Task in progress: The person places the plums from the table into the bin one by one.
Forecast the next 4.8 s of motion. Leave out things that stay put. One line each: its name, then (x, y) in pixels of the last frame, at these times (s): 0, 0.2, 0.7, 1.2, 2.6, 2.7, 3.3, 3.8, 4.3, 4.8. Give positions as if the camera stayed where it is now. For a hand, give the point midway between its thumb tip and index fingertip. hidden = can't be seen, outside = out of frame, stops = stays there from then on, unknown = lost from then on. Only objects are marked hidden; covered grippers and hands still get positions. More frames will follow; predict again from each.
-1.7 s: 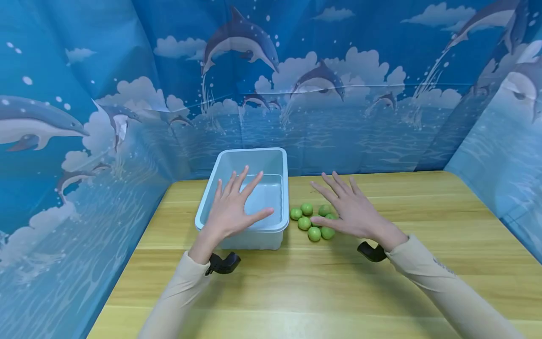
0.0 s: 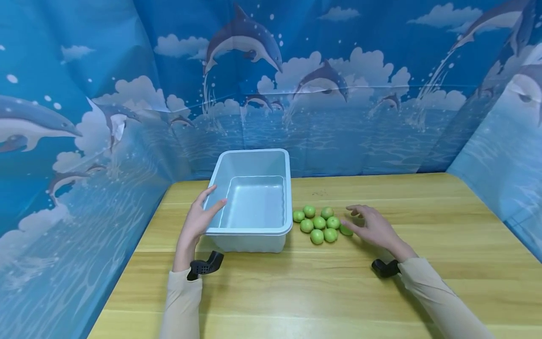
green plum: (346, 229) (346, 229) (346, 228) (348, 229) (347, 216) (347, 215) (342, 209) (337, 203) (329, 200) (319, 198)
right hand: (353, 215) (351, 218) (350, 226) (352, 228) (350, 213) (349, 212) (345, 205) (340, 201) (331, 197) (322, 196)

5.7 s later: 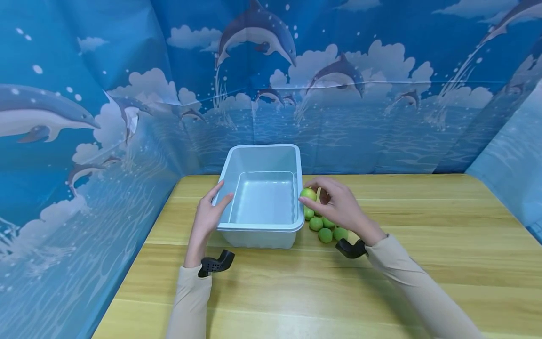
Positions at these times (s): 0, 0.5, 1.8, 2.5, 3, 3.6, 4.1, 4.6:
green plum: (308, 196) (296, 196) (248, 220) stops
right hand: (311, 196) (299, 196) (288, 202) (313, 196) (335, 202) (347, 212) (351, 218) (351, 219)

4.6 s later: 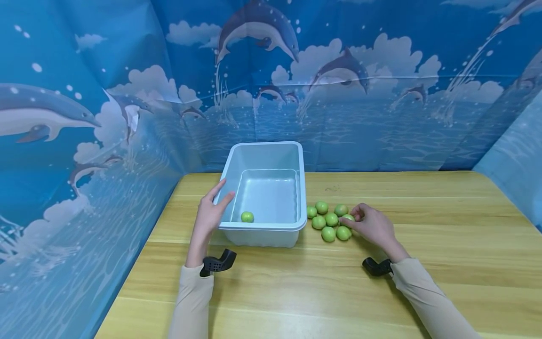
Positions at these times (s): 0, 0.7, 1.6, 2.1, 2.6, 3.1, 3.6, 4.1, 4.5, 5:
green plum: (348, 220) (350, 220) (353, 219) (353, 215) (354, 214) (348, 215) (340, 216) (330, 211) (317, 205) (304, 202)
right hand: (354, 218) (356, 218) (360, 215) (360, 212) (359, 211) (352, 211) (343, 212) (333, 209) (322, 204) (310, 203)

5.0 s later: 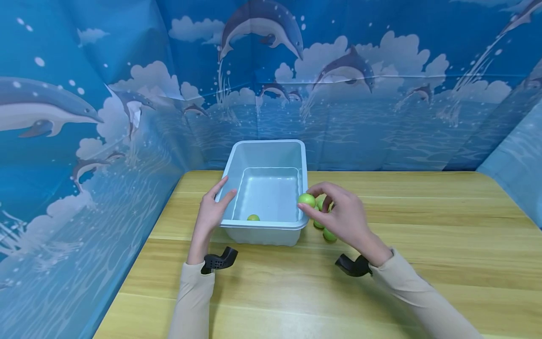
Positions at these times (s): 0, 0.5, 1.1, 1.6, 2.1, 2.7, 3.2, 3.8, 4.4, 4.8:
green plum: (307, 202) (297, 202) (293, 203) (291, 205) hidden hidden hidden hidden hidden hidden
right hand: (313, 203) (304, 203) (299, 204) (298, 205) (303, 201) (333, 202) (346, 217) (352, 222) (352, 227) (352, 228)

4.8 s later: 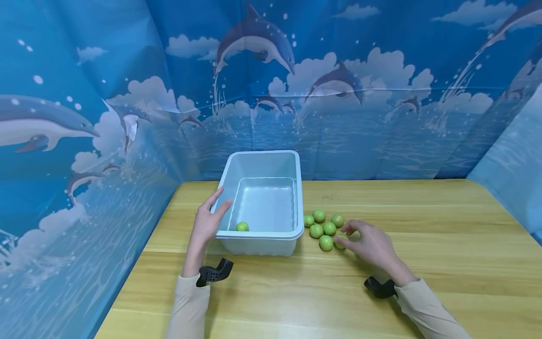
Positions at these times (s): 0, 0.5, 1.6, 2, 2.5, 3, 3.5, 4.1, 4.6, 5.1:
green plum: (340, 242) (341, 243) (341, 242) (342, 242) (344, 239) (343, 233) (343, 227) (342, 221) (336, 215) (329, 211)
right hand: (346, 236) (347, 239) (347, 240) (348, 239) (349, 236) (349, 230) (350, 224) (347, 217) (340, 212) (332, 208)

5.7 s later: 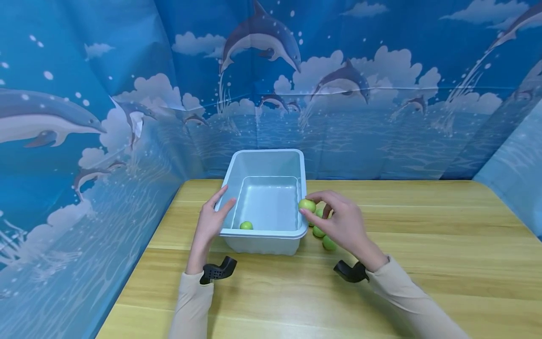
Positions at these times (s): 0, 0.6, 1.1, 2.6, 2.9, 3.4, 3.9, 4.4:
green plum: (307, 207) (293, 207) hidden hidden hidden hidden hidden hidden
right hand: (313, 207) (300, 208) (298, 208) (335, 238) (336, 241) (335, 241) (335, 244) (334, 247)

